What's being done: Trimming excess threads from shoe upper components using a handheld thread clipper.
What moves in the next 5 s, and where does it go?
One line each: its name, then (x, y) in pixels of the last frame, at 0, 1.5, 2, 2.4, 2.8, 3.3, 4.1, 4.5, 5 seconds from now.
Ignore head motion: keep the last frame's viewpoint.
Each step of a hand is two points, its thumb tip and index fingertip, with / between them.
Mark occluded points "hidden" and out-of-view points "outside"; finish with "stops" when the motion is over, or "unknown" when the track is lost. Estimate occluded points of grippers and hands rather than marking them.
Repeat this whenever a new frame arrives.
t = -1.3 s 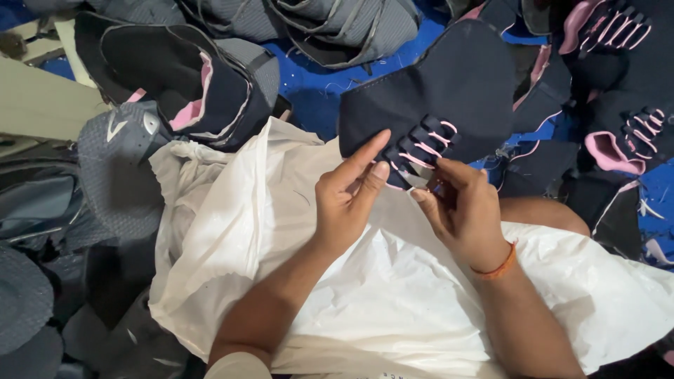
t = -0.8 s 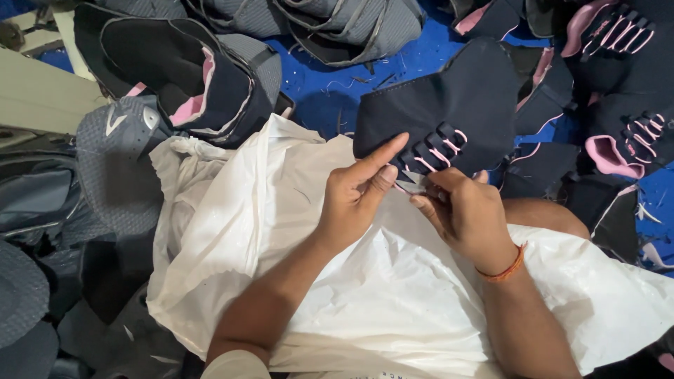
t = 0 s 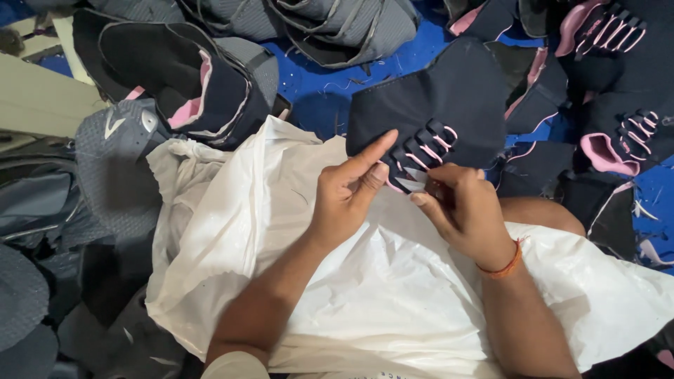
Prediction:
navy shoe upper with pink laces: (430, 114) (439, 131) (440, 131) (442, 131) (451, 128) (452, 130) (441, 131) (442, 137) (429, 141)
left hand: (387, 167)/(391, 133) (409, 188)/(408, 176) (399, 185)/(412, 176) (358, 156)/(366, 155) (382, 167)/(379, 157) (399, 183)/(382, 173) (361, 153)/(360, 148) (386, 176)/(377, 169) (376, 172)/(370, 159)
right hand: (415, 198)/(432, 180) (454, 180)/(449, 177) (455, 182)/(452, 180) (456, 180)/(453, 175) (474, 179)/(474, 168) (473, 185)/(477, 162) (457, 191)/(457, 172) (444, 201)/(450, 199) (445, 201)/(450, 197)

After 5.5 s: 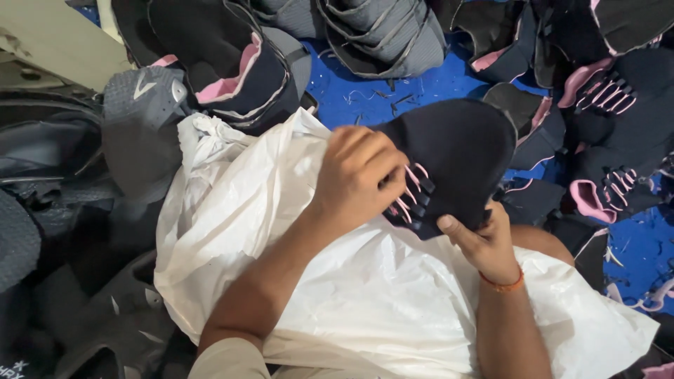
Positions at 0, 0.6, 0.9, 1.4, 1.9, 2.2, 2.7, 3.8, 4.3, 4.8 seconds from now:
navy shoe upper with pink laces: (445, 164) (433, 171) (442, 173) (438, 177) (451, 165) (458, 176) (440, 184) (393, 124) (429, 140) (431, 145)
red-handled thread clipper: hidden hidden hidden hidden hidden hidden hidden (480, 173) (497, 186) (490, 195)
left hand: (391, 157)/(389, 159) (400, 158)/(397, 158) (410, 196)/(409, 188) (404, 186)/(398, 175) (402, 168)/(400, 168) (414, 186)/(417, 182) (405, 198)/(417, 161) (377, 175)/(375, 136) (408, 182)/(412, 164) (419, 144)/(395, 99)
right hand: (441, 219)/(449, 222) (437, 227)/(443, 223) (456, 230)/(459, 221) (445, 226)/(449, 219) (455, 218)/(460, 216) (462, 208)/(476, 176) (490, 190)/(492, 159) (459, 170)/(472, 149) (460, 187)/(466, 190) (444, 198)/(455, 206)

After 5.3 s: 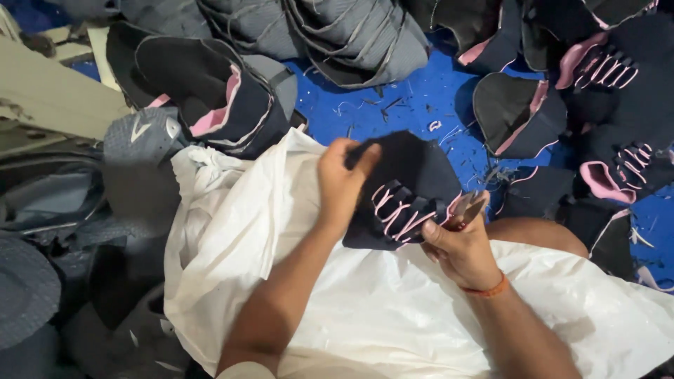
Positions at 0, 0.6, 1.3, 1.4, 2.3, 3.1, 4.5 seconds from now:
navy shoe upper with pink laces: (400, 192) (405, 173) (408, 169) (405, 168) (414, 161) (412, 167) (418, 161)
red-handled thread clipper: (463, 214) (481, 203) (484, 201) (483, 200) (475, 198) (480, 196) (501, 193)
left hand: (374, 147)/(365, 150) (384, 182)/(381, 171) (379, 176)/(372, 174) (394, 192)/(388, 189) (387, 177)/(377, 183) (417, 204)/(413, 183) (411, 208)/(414, 183)
right hand: (431, 221)/(451, 210) (442, 206)/(451, 203) (444, 202)/(460, 200) (444, 201)/(460, 202) (439, 198)/(456, 203) (441, 195)/(451, 202) (471, 189)/(474, 184)

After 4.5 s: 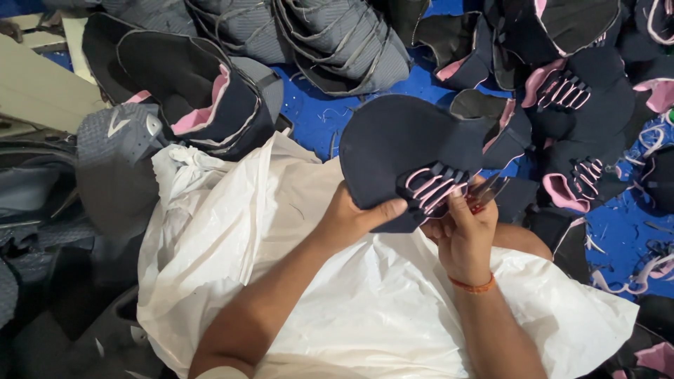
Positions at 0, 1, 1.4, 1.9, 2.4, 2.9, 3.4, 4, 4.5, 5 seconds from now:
navy shoe upper with pink laces: (409, 162) (407, 194) (393, 217) (391, 198) (393, 198) (393, 195) (379, 154) (388, 150) (394, 155) (399, 155)
red-handled thread clipper: (483, 195) (473, 211) (462, 202) (473, 197) (476, 199) (473, 198) (482, 194) (474, 199) (478, 206) (485, 205)
left hand: (403, 207)/(405, 183) (392, 220)/(386, 206) (387, 244)/(395, 221) (375, 219)/(371, 199) (378, 227)/(378, 198) (379, 224)/(380, 197) (371, 180)/(372, 166) (373, 168)/(376, 159) (376, 173)/(379, 174) (388, 183)/(386, 176)
right hand: (457, 191)/(458, 186) (434, 212)/(448, 198) (429, 202)/(438, 195) (443, 192)/(445, 198) (444, 195)/(447, 198) (442, 195)/(445, 198) (445, 188)/(456, 180) (434, 198)/(451, 176) (434, 207)/(459, 179) (440, 203)/(465, 182)

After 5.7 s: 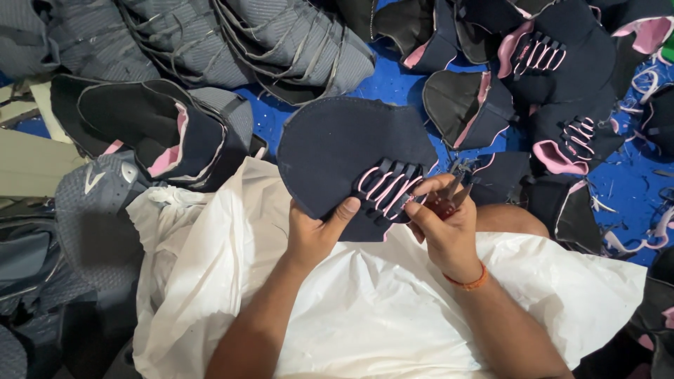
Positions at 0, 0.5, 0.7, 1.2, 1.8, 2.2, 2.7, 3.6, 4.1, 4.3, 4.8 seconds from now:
navy shoe upper with pink laces: (357, 167) (360, 166) (359, 163) (357, 162) (359, 164) (363, 164) (355, 163) (363, 155) (377, 146) (359, 143) (358, 179)
red-handled thread clipper: (451, 196) (450, 195) (450, 196) (449, 201) (449, 204) (468, 189) (448, 196) (444, 189) (454, 177) (441, 181) (437, 170)
left hand: (355, 202)/(354, 197) (355, 198)/(354, 192) (349, 195)/(353, 185) (354, 208)/(353, 180) (356, 209)/(356, 184) (357, 210)/(354, 182) (348, 206)/(349, 179) (362, 219)/(358, 185) (371, 231)/(358, 178) (373, 221)/(369, 183) (309, 181)/(334, 177)
right hand: (412, 203)/(419, 194) (415, 199)/(423, 197) (418, 199)/(424, 196) (417, 203)/(423, 191) (406, 210)/(425, 184) (431, 185)/(438, 180) (406, 199)/(422, 178) (406, 197)/(419, 180) (424, 184)/(429, 163) (415, 184)/(415, 161) (430, 176)/(396, 165)

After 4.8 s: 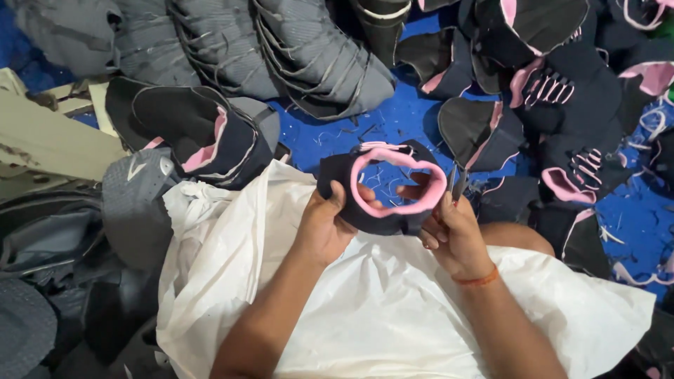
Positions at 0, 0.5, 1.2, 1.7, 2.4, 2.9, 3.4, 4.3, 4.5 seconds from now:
navy shoe upper with pink laces: (381, 189) (394, 178) (383, 191) (380, 199) (395, 179) (394, 182) (386, 188) (378, 186) (368, 189)
red-handled thread clipper: (455, 187) (455, 197) (451, 217) (445, 223) (462, 214) (450, 224) (459, 210) (455, 209) hidden
left hand: (336, 186)/(359, 186) (372, 202)/(378, 173) (385, 216)/(383, 181) (382, 208)/(376, 175) (400, 212)/(397, 208) (377, 210)/(380, 209) (370, 194)/(373, 201) (367, 194)/(369, 203) (350, 183)/(358, 183)
right hand: (449, 191)/(417, 180) (442, 194)/(435, 208) (415, 216)/(442, 178) (406, 232)/(410, 203) (432, 206)/(433, 197) (416, 217)/(426, 205) (432, 202)/(425, 196) (426, 208)/(426, 196) (395, 227)/(404, 203)

